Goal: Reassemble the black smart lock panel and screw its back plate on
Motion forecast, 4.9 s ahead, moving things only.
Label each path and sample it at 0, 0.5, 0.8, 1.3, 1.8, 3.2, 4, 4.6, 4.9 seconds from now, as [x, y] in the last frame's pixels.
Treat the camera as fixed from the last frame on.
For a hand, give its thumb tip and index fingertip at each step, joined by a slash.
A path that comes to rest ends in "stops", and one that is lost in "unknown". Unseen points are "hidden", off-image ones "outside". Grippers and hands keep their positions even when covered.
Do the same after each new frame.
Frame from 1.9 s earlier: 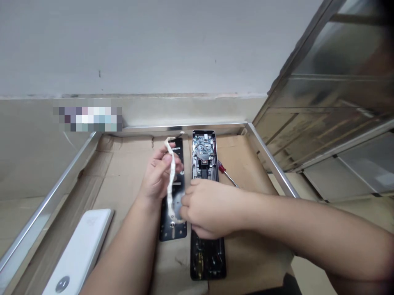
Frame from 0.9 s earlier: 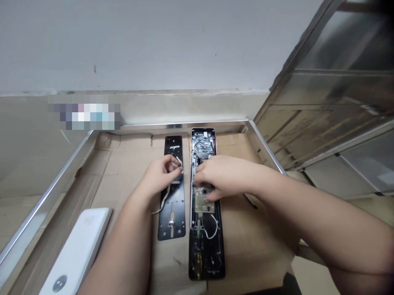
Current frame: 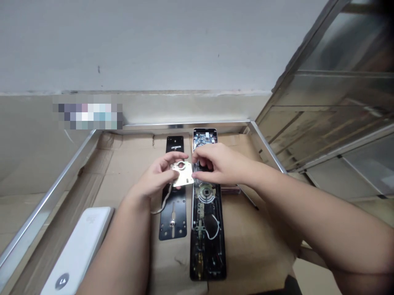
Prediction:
white wrapped cable: [170, 189] [164, 199] [166, 192] [163, 198] [164, 196] [165, 190] [166, 185] [162, 196] [162, 196]
square brass plate: [182, 173] [181, 188] [183, 192] stops
small metal ring bushing: [206, 191] [206, 191] [206, 188] [190, 168] [178, 174] stops
left hand: [182, 175]/[186, 159] [178, 187]/[184, 180] [181, 173]/[180, 170] [192, 177]/[186, 167] [179, 181]/[180, 177] [181, 163]/[179, 168] [176, 162]/[176, 163] [179, 178]/[179, 172] [183, 172]/[179, 171]
right hand: [196, 179]/[198, 169] [212, 198]/[207, 192] [210, 193]/[209, 191] [198, 174]/[193, 170] [203, 165]/[204, 167] [206, 155]/[206, 157] [211, 148]/[210, 148] stops

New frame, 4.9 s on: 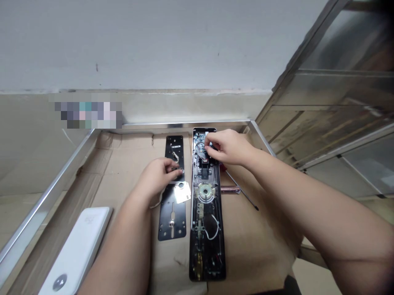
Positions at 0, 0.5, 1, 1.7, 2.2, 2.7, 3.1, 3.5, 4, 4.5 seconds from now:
white wrapped cable: [161, 196] [161, 195] [160, 196] [160, 196] [164, 187] [169, 175] stops
small metal ring bushing: [177, 172] [177, 172] [177, 172] [177, 172] [193, 168] [207, 189] [206, 191] stops
left hand: [182, 172]/[179, 171] [183, 172]/[180, 169] [182, 175]/[179, 173] [180, 176]/[177, 173] [197, 172]/[193, 166] [213, 194]/[209, 185] [213, 198]/[209, 189] [212, 200]/[208, 191] [207, 197]/[212, 192] [205, 195]/[213, 193]

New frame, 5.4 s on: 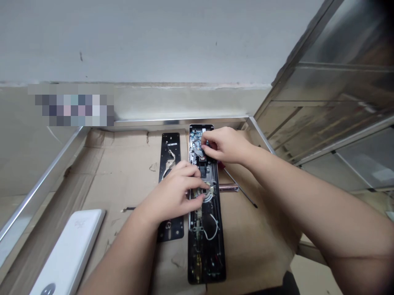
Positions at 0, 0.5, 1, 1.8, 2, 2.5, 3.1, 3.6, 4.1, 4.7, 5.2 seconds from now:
right hand: [205, 147]/[206, 148] [211, 134]/[213, 126] [207, 144]/[206, 136] stops

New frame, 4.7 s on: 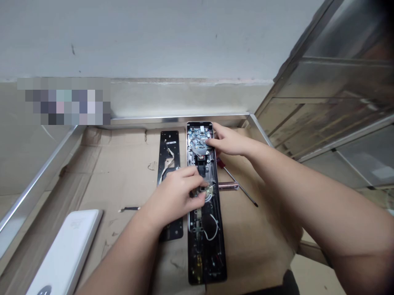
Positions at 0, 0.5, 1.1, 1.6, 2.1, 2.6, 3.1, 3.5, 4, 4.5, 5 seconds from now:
square brass plate: hidden hidden hidden hidden hidden hidden hidden hidden [180, 190] [178, 188] [174, 167]
left hand: [204, 192]/[207, 188] [203, 192]/[207, 189] [202, 191]/[206, 189] [203, 191]/[207, 188] [202, 192]/[207, 188] [206, 195]/[209, 192] [205, 196]/[213, 193] [189, 183]/[203, 173] [178, 188]/[182, 180] [176, 185]/[179, 181] [175, 164]/[175, 158]

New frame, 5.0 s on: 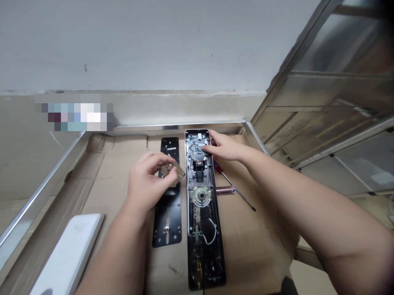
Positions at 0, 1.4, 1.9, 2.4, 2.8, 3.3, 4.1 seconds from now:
white wrapped cable: [162, 181] [162, 181] [162, 181] [162, 181] [162, 181] [165, 172] [168, 167]
square brass plate: [174, 172] [202, 202] stops
left hand: [174, 169]/[175, 164] [202, 202]/[203, 197] [203, 203]/[204, 196] [204, 203]/[206, 197] [197, 193]/[200, 171] [166, 175]/[167, 170] [172, 169]/[181, 164]

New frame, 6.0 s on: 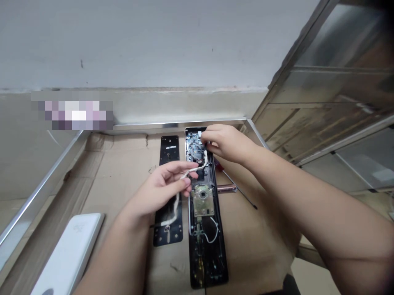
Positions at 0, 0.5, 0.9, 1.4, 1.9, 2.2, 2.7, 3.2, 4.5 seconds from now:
white wrapped cable: [182, 178] [179, 165] [180, 171] [183, 176] [181, 178] [180, 180] [179, 179] [178, 178] [171, 173]
left hand: [192, 181]/[196, 167] [186, 165]/[189, 163] [194, 169]/[187, 156] [192, 180]/[189, 160] [191, 183]/[189, 162] [191, 186]/[191, 162] [192, 188]/[196, 158] [193, 187]/[192, 156] [163, 164]/[171, 153]
right hand: [209, 143]/[205, 147] [211, 152]/[209, 154] [212, 153]/[210, 154] [213, 152]/[212, 154] [210, 155]/[211, 155] [209, 154]/[211, 155] [210, 155]/[209, 155] [211, 155]/[209, 154] [198, 179]/[201, 178]

